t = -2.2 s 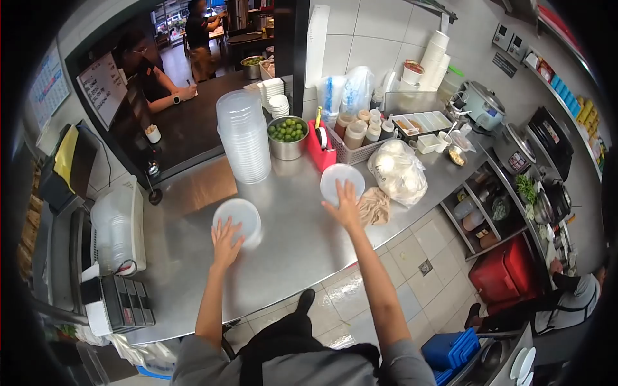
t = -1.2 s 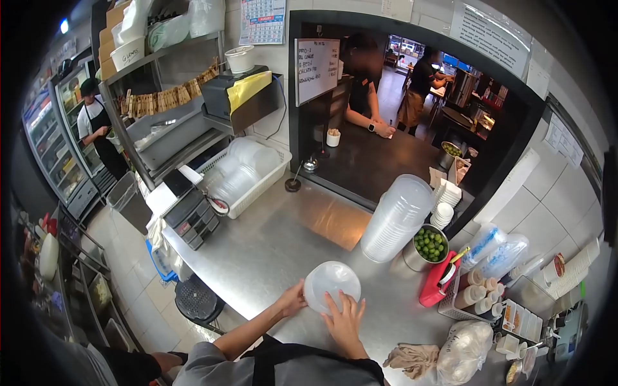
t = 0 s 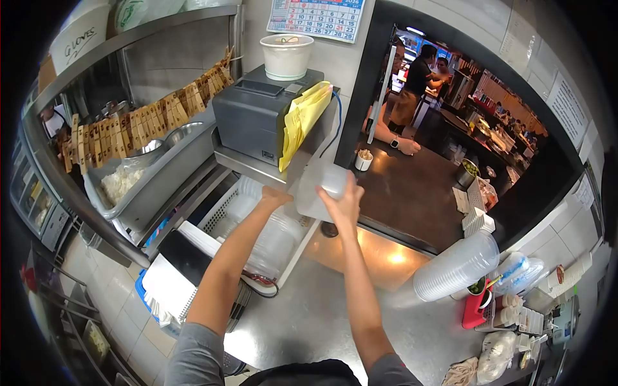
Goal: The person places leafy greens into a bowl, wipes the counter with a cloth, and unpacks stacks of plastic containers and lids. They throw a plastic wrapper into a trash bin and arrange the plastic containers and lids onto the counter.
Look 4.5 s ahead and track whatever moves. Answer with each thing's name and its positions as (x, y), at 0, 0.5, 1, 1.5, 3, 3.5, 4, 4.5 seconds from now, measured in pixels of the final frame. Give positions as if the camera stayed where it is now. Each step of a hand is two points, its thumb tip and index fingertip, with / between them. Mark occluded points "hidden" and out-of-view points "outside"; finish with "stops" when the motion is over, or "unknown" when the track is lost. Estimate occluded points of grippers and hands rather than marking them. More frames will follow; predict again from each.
stack of clear plastic lids: (331, 185) (310, 189) (321, 179) (325, 178) (329, 180) (329, 179) (316, 181) (313, 187)
stack of clear plastic lids: (315, 196) (300, 200) (314, 196) (318, 196) (320, 198) (321, 198) (307, 200) (300, 204)
left hand: (294, 203)/(284, 181) (259, 183)/(252, 165) (271, 213)/(252, 181) (268, 208)/(254, 181) (300, 205)/(310, 192) (285, 207)/(296, 190) (277, 200)/(282, 174) (277, 192)/(282, 178)
right hand: (320, 191)/(353, 174) (296, 183)/(328, 161) (307, 186)/(341, 165) (312, 187)/(344, 167) (312, 188)/(347, 167) (314, 189)/(347, 168) (299, 186)/(333, 171) (293, 186)/(330, 175)

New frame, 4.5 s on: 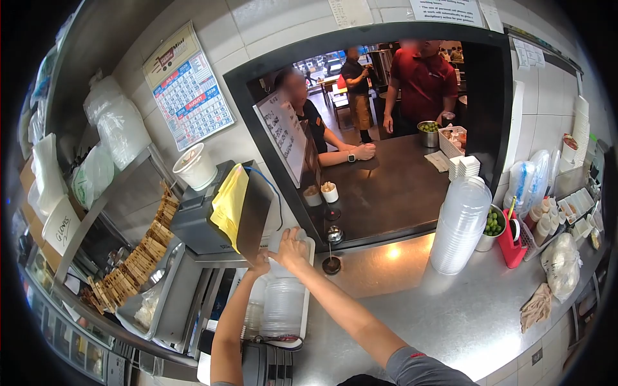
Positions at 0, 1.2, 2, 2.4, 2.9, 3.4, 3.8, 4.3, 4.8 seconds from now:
stack of clear plastic lids: (283, 246) (287, 255) (285, 259) (286, 259) (284, 259) (283, 260) (283, 258) hidden hidden
left hand: (267, 263)/(266, 250) (267, 258)/(269, 250) (254, 248)/(249, 243) (254, 251)/(250, 248) (254, 252)/(251, 250) (252, 259)/(248, 254) (253, 254)/(250, 250) (249, 255)/(245, 251) (329, 282)/(325, 271)
right hand: (267, 254)/(291, 229) (274, 248)/(281, 243) (273, 250)/(280, 247) (274, 250)/(281, 245) (273, 249)/(282, 244) (272, 253)/(279, 246) (272, 249)/(275, 237) (270, 252)/(268, 235) (447, 196)/(460, 165)

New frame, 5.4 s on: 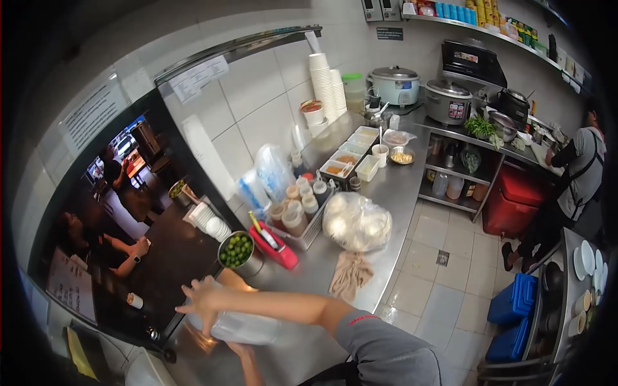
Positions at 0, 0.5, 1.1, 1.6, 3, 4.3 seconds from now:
tall stack of clear plastic containers: (237, 320) (251, 324) (265, 322) (277, 314) stops
left hand: (220, 332)/(222, 321) (251, 344)/(251, 333) (295, 350)/(283, 347) outside (412, 267)/(412, 271) (413, 205)/(388, 206)
right hand: (212, 337)/(179, 309) (228, 331)/(208, 313) (340, 183)/(326, 181) (381, 98)/(375, 96) (355, 112)/(351, 108) (391, 148)/(377, 154)

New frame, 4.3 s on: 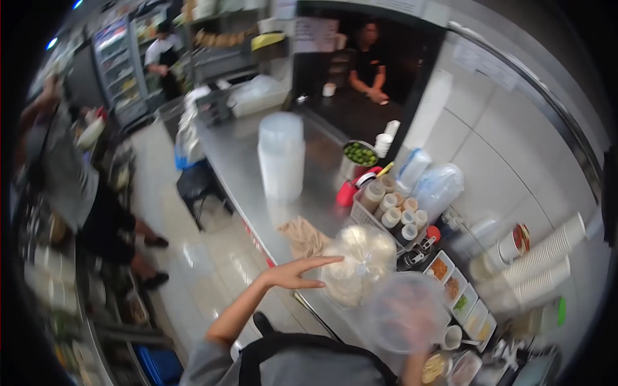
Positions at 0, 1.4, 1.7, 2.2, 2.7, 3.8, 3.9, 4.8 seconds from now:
single clear plastic container: (406, 312) (217, 159) (225, 143) (237, 144) (230, 139) (212, 193) (212, 206) outside
left hand: (317, 294)/(333, 264) (209, 141)/(224, 139) (220, 135)/(239, 126) (227, 127)/(247, 125) (231, 127)/(253, 124) (207, 171)/(231, 184) (202, 192)/(226, 206) outside
right hand: (423, 312)/(423, 292) (232, 142)/(229, 153) (251, 130)/(246, 141) (263, 141)/(257, 146) (253, 130)/(248, 136) (241, 206)/(234, 205) (240, 229)/(233, 227) outside

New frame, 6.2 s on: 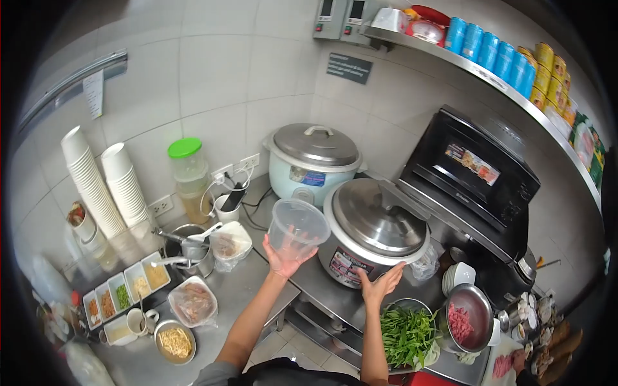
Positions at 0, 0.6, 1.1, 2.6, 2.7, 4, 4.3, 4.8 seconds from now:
single clear plastic container: (296, 230) outside hidden hidden hidden hidden hidden hidden
left hand: (264, 237)/(296, 226) outside unknown
right hand: (361, 271)/(405, 265) (165, 367)/(179, 378) unknown

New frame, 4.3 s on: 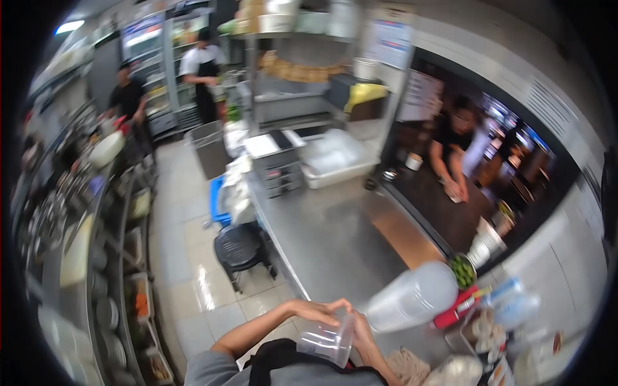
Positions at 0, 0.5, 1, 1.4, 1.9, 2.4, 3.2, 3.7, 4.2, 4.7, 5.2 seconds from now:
single clear plastic container: (326, 337) (307, 311) (283, 289) (252, 292) (246, 298) (312, 300) (317, 319) (331, 335) (345, 350) (281, 310) (288, 298)
left hand: (338, 326)/(346, 313) (311, 301)/(319, 287) (284, 287)/(290, 269) (248, 296)/(248, 277) (232, 289)/(237, 276) (321, 286)/(336, 281) (353, 297)/(361, 305) (403, 371)/(413, 369) (378, 333)/(379, 344) (274, 283)/(290, 277) (284, 287)/(303, 276)
right hand: (350, 308)/(342, 313) (328, 289)/(321, 291) (292, 272)/(284, 273) (243, 266)/(238, 269) (236, 270)/(231, 273) (334, 279)/(329, 290) (357, 305)/(354, 301) (392, 352)/(396, 350) (384, 329)/(378, 345) (305, 280)/(302, 289) (313, 266)/(309, 272)

